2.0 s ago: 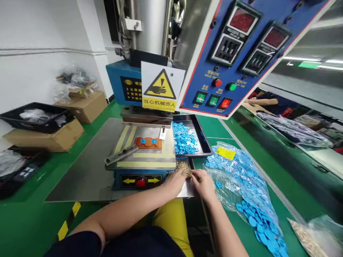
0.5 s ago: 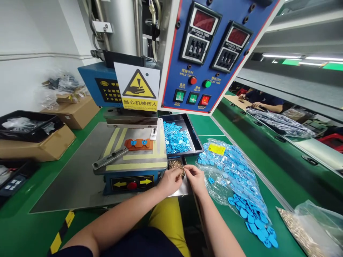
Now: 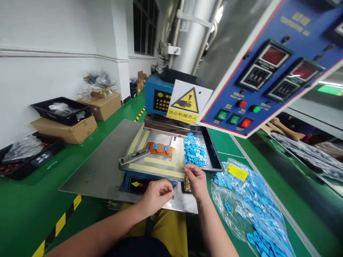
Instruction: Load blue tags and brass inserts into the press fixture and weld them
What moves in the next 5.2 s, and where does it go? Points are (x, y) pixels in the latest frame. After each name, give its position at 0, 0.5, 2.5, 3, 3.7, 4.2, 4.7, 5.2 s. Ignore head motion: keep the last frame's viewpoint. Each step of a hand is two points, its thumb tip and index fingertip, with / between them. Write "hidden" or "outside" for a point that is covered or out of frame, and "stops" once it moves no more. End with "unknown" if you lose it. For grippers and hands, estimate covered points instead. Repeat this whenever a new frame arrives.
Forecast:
small brass insert: (174, 191) (148, 180) (155, 145) (156, 144) hidden hidden hidden hidden
small brass insert: (185, 167) (164, 145) (167, 148) (167, 147) hidden hidden hidden hidden
left hand: (173, 193)/(171, 194) (146, 179)/(147, 182) (154, 146)/(155, 149) (154, 147)/(156, 149) (115, 158)/(116, 153) (120, 178)/(122, 172) (116, 159)/(121, 163) (120, 161)/(125, 162)
right hand: (185, 169)/(184, 166) (167, 146)/(163, 147) (172, 150)/(166, 147) (172, 150)/(166, 147) (193, 172)/(195, 165) (179, 189)/(180, 181) (185, 185)/(185, 181) (177, 192)/(175, 193)

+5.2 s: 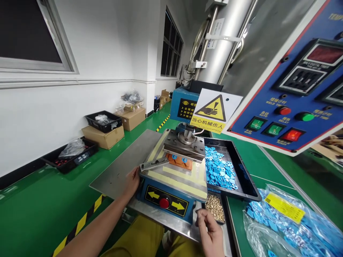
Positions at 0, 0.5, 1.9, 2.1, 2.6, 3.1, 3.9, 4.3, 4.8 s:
left hand: (140, 168)/(144, 170) (142, 170)/(145, 170) (140, 175)/(143, 177) stops
right hand: (198, 217)/(196, 218) (193, 219)/(192, 225) (187, 221)/(188, 232) stops

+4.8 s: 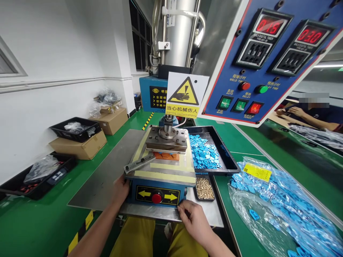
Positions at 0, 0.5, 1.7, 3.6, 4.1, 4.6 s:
blue plastic tag: hidden hidden hidden (175, 139) (180, 152) hidden
right hand: (180, 208)/(182, 217) (180, 208)/(182, 217) (180, 207)/(181, 216) (174, 139)/(176, 140) (181, 151)/(184, 155) (199, 165)/(204, 172)

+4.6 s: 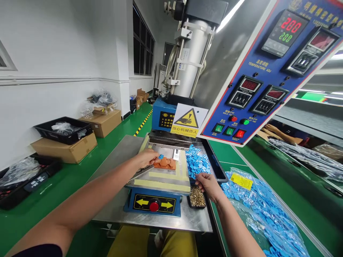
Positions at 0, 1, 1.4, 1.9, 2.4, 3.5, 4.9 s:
blue plastic tag: hidden hidden hidden (236, 222) (238, 228) (225, 239) (159, 159)
blue plastic tag: (239, 220) (239, 220) (245, 227) (254, 237) (253, 237) (245, 229) (167, 160)
left hand: (161, 158)/(158, 161) (226, 204)/(228, 209) (242, 225)/(243, 229) (239, 228)/(240, 225) (239, 230)/(239, 227) (226, 242)/(227, 240) (160, 160)/(161, 159)
right hand: (193, 174)/(197, 181) (267, 246)/(259, 240) (254, 229)/(252, 226) (259, 238)/(251, 228) (255, 236)/(251, 236) (247, 233)/(246, 234) (168, 160)/(165, 161)

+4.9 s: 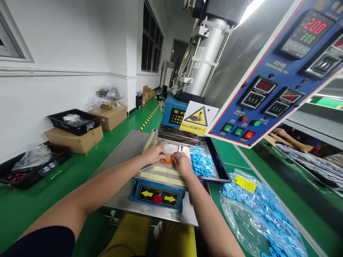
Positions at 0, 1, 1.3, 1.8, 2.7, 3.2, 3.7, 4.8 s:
small brass insert: hidden hidden hidden hidden hidden hidden (190, 191) (163, 155)
small brass insert: hidden hidden hidden hidden hidden hidden (194, 178) (176, 156)
left hand: (165, 157)/(166, 155) (166, 164)/(167, 155) (166, 165)/(167, 154) (199, 206)/(203, 208) (198, 196)/(200, 199) (204, 199)/(207, 203) (185, 193)/(189, 193) (162, 155)/(163, 157)
right hand: (173, 157)/(170, 158) (172, 162)/(171, 156) (175, 162)/(174, 155) (211, 203)/(207, 198) (203, 198)/(201, 199) (208, 199)/(205, 197) (195, 180)/(193, 180) (178, 160)/(174, 154)

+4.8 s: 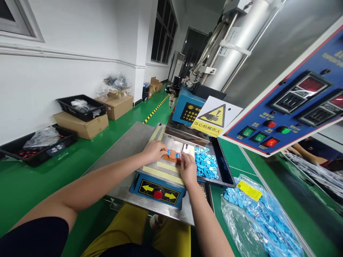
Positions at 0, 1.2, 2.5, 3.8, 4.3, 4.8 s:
small brass insert: hidden hidden hidden (179, 194) (163, 170) (169, 149)
small brass insert: hidden hidden hidden (204, 182) (182, 154) (178, 152)
left hand: (167, 151)/(167, 153) (165, 150)/(168, 154) (199, 196)/(200, 199) (176, 196)/(181, 196) (161, 171)/(164, 172) (166, 151)/(168, 154)
right hand: (183, 158)/(179, 151) (182, 159)/(178, 155) (203, 199)/(201, 198) (205, 184)/(204, 182) (184, 154)/(183, 156) (179, 152)/(176, 154)

